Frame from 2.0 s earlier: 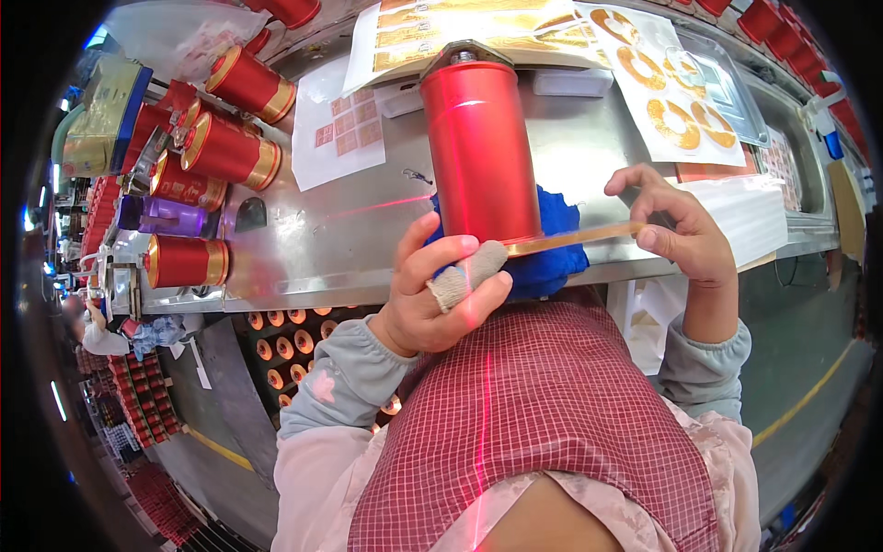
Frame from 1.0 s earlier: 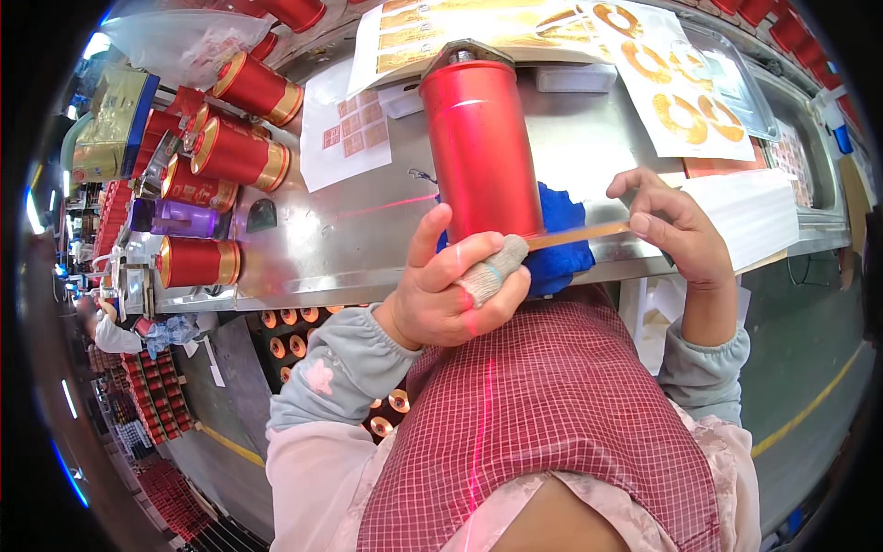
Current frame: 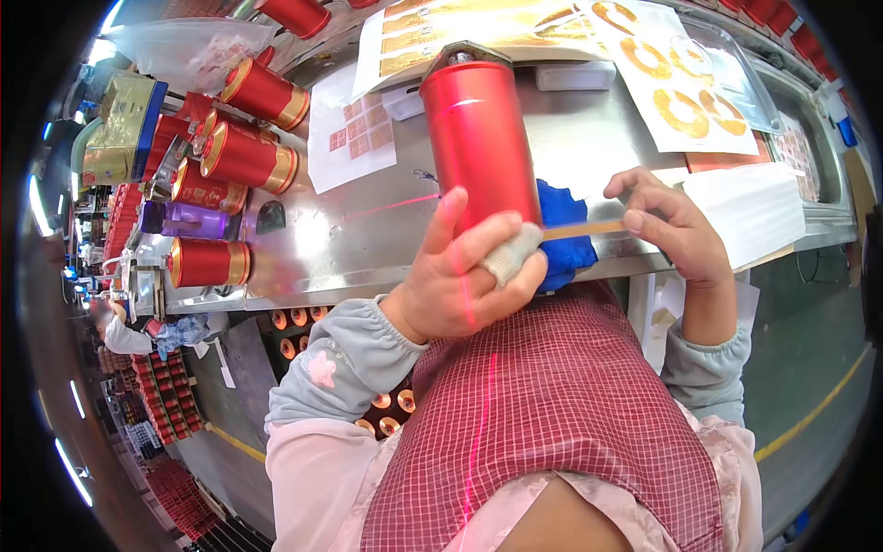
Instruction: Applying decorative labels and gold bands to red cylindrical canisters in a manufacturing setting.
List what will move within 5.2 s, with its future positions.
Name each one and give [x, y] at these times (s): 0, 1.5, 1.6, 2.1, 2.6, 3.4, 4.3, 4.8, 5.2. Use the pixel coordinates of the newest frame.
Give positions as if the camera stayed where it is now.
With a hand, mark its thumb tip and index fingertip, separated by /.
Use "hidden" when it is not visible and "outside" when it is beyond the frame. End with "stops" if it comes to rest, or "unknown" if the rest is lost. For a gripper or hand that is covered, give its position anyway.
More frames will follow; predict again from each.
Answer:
thin gold band strip: [568, 232] [539, 235] [544, 235] [519, 239] [548, 236] [536, 236] [518, 242] [520, 242] [511, 244]
left hand: [513, 266]/[529, 261] [479, 270]/[493, 275] [495, 268]/[512, 271] [483, 259]/[455, 226] [502, 268]/[527, 268] [493, 259]/[509, 252] [506, 232]/[450, 166] [513, 231]/[449, 164] [506, 233]/[442, 161]
right hand: [626, 220]/[633, 231] [605, 225]/[615, 234] [604, 225]/[614, 233] [589, 229]/[602, 236] [586, 225]/[598, 235] [572, 234]/[584, 234] [537, 249]/[558, 236] stops

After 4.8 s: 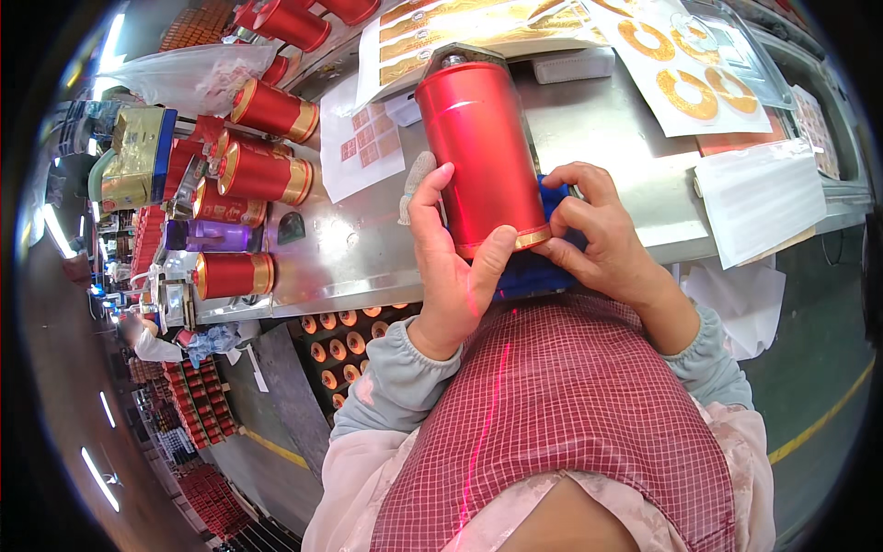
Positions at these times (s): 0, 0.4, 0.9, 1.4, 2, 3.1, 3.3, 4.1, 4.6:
thin gold band strip: [526, 240] [517, 243] [507, 245] [511, 243] [519, 242] [512, 241] [512, 242] [474, 250] [512, 242]
left hand: [515, 231]/[449, 168] [508, 233]/[441, 166] [467, 242]/[433, 169] [491, 241]/[437, 167] [502, 236]/[434, 170] [498, 236]/[436, 173] [496, 239]/[434, 176] [509, 236]/[446, 169] [498, 236]/[438, 171]
right hand: [544, 246]/[564, 232] [541, 247]/[565, 233] [543, 247]/[566, 234] [544, 248]/[567, 235] [572, 237]/[572, 207] [585, 254]/[564, 217] [589, 239]/[573, 204] [570, 240]/[548, 211] [581, 238]/[561, 208]

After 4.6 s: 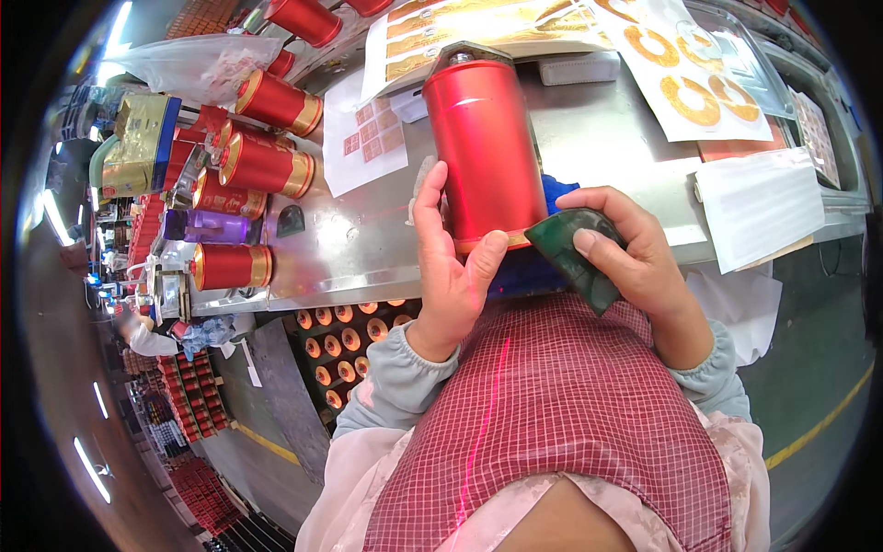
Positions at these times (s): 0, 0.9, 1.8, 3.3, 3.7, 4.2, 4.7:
thin gold band strip: [513, 240] [476, 245] [515, 240] hidden [501, 236] [504, 234] [490, 237]
dark green scraper: [573, 253] [569, 256] [580, 252] [595, 241] [552, 231] [552, 235] [549, 240]
left hand: [500, 233]/[442, 168] [513, 228]/[445, 164] [492, 257]/[481, 241] [518, 263]/[538, 255] [510, 241]/[474, 179] [511, 228]/[462, 171] [502, 243]/[442, 179]
right hand: [582, 238]/[563, 208] [576, 242]/[556, 211] [588, 239]/[571, 203] [590, 226]/[591, 198] [554, 207]/[549, 172] [546, 210]/[546, 180] [546, 213]/[544, 185]

